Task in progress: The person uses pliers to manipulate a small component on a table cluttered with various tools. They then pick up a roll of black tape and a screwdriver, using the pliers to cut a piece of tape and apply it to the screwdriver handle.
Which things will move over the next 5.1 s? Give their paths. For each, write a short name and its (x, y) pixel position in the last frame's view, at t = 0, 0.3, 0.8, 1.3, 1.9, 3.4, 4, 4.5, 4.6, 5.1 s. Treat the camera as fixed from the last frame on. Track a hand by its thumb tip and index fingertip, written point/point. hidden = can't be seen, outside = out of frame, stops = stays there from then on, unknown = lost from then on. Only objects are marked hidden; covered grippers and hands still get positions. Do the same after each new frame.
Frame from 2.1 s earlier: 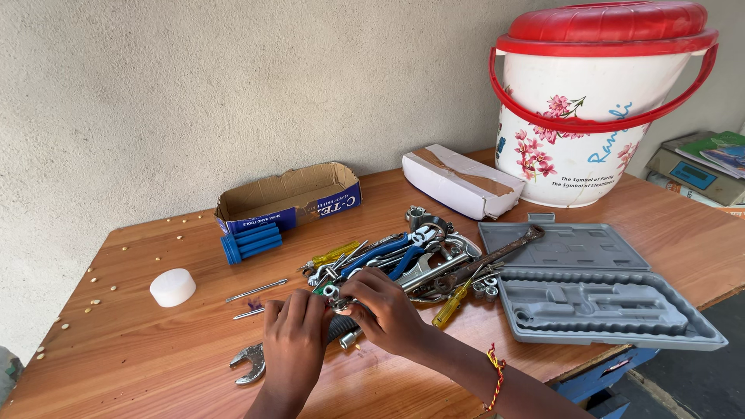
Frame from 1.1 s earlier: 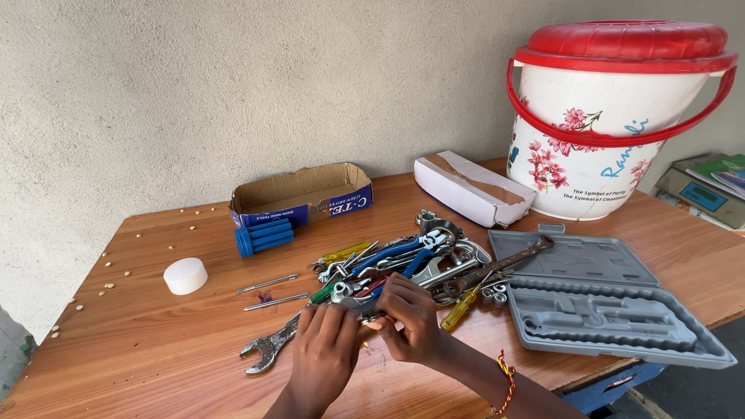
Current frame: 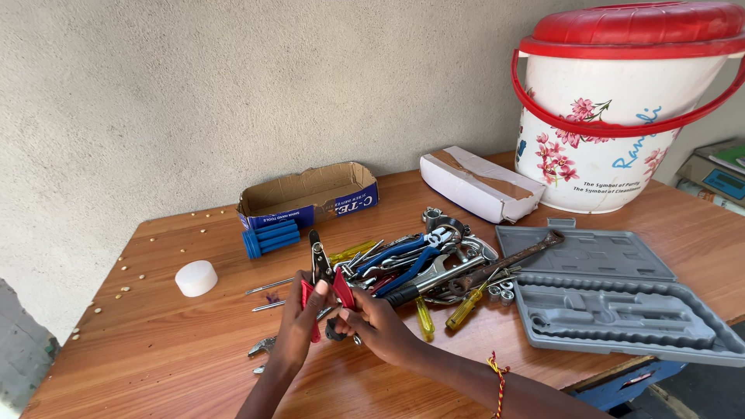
red-handled wire stripper pliers: (322, 277) (312, 287) (327, 288) (338, 304) (347, 312) (345, 307) (333, 296) stops
left hand: (319, 281)/(324, 290) (318, 302)/(337, 280) (350, 306)/(344, 286) (349, 318)/(346, 291) (355, 342)/(352, 304) (343, 310)/(319, 278) (305, 293)/(302, 269) (303, 292)/(300, 278) (305, 291)/(300, 286) (313, 290)/(303, 295)
right hand: (341, 313)/(335, 301) (338, 322)/(339, 298) (359, 294)/(367, 259) (348, 311)/(349, 287) (350, 312)/(354, 297) (344, 316)/(357, 295) (332, 363)/(371, 355) (329, 388)/(364, 369) stops

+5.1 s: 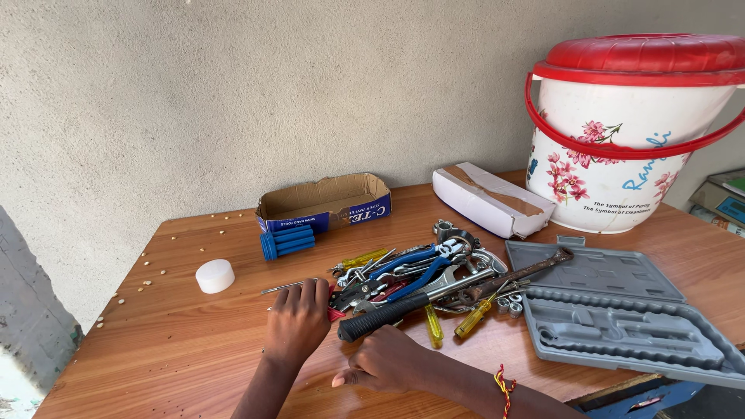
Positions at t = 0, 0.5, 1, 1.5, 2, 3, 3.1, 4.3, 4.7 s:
red-handled wire stripper pliers: (345, 298) (348, 298) (345, 309) (352, 305) (349, 309) (347, 316) (346, 314) (381, 344) (382, 354)
left hand: (327, 290)/(317, 295) (336, 297)/(323, 297) (364, 313)/(352, 320) (349, 313)/(341, 305) (327, 298)/(323, 299) (329, 298)/(329, 269) (329, 298)/(328, 270) (362, 323)/(357, 316) (363, 332)/(365, 320)
right hand: (339, 385)/(376, 374) (337, 367)/(362, 358) (364, 299)/(370, 287) (366, 304)/(370, 297) (366, 313)/(364, 298) (364, 323)/(364, 301) (364, 323)/(364, 298) (356, 389)/(353, 284) (356, 398)/(354, 288)

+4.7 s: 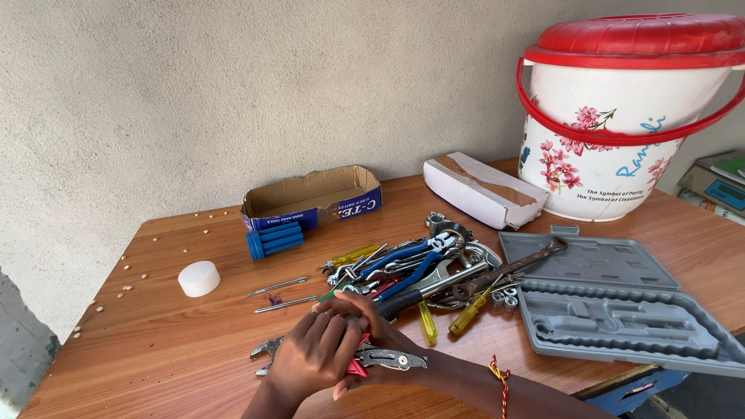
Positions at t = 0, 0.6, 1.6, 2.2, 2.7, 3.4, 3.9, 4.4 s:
red-handled wire stripper pliers: (372, 357) (370, 352) (373, 349) (370, 330) (369, 337) (369, 329) (369, 321) (310, 281)
left hand: (353, 336)/(355, 323) (348, 329)/(350, 319) (351, 340)/(347, 319) (358, 330)/(352, 294) (354, 333)/(349, 312) (358, 339)/(348, 311) (354, 337)/(350, 302) (307, 305)/(290, 262)
right hand: (347, 405)/(341, 291) (345, 396)/(337, 299) (345, 399)/(335, 303) (344, 382)/(342, 283) (344, 386)/(332, 295) (343, 377)/(339, 298) (341, 368)/(338, 311) (376, 338)/(380, 336)

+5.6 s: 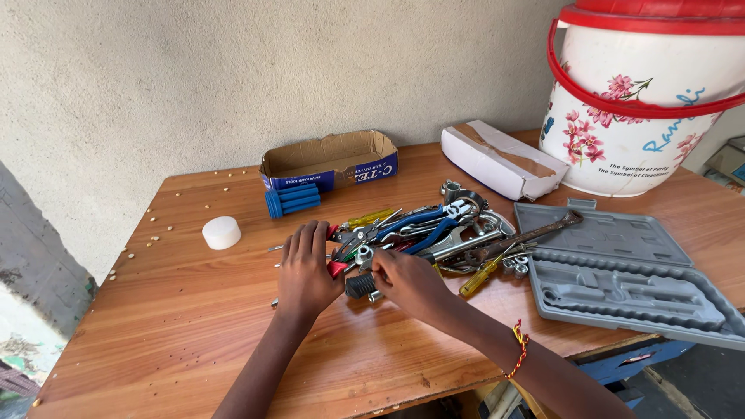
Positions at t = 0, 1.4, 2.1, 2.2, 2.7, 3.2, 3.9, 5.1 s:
red-handled wire stripper pliers: (347, 246) (347, 239) (349, 248) (346, 249) (349, 257) (341, 244) (347, 249) (330, 245)
left hand: (335, 263)/(324, 223) (342, 255)/(327, 214) (346, 266)/(326, 226) (345, 265)/(327, 227) (346, 263)/(330, 244) (334, 255)/(324, 238) (339, 265)/(327, 252) (331, 261)/(313, 237)
right hand: (375, 279)/(379, 271) (369, 277)/(370, 273) (369, 292)/(368, 287) (371, 291)/(368, 284) (378, 273)/(375, 268) (375, 270)/(379, 262) (378, 278)/(382, 270) (468, 186)/(476, 192)

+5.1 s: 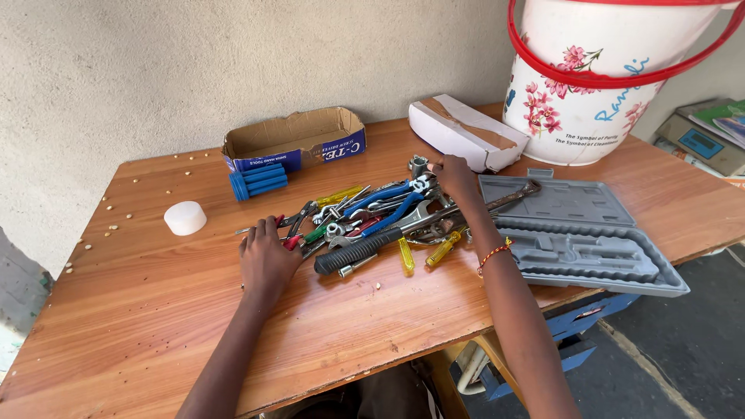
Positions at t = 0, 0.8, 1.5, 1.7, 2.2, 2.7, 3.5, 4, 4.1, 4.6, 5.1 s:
red-handled wire stripper pliers: (293, 226) (291, 265) stops
roll of black tape: (434, 170) (332, 188) (303, 216) (299, 225) (308, 235) (304, 236) (298, 228) stops
left hand: (297, 242)/(276, 219) (297, 221)/(285, 201) (286, 222)/(291, 200) (282, 223)/(291, 198) (292, 235)/(298, 211) (292, 226)/(288, 217) (284, 224)/(276, 216) stops
right hand: (430, 162)/(438, 168) (350, 206)/(343, 199) (324, 237)/(322, 212) (316, 246)/(312, 224) (328, 239)/(325, 237) (322, 255)/(312, 245) (319, 239)/(304, 244) (322, 242)/(306, 247) (324, 243)/(309, 247) (321, 255)/(303, 256) (322, 246)/(310, 253)

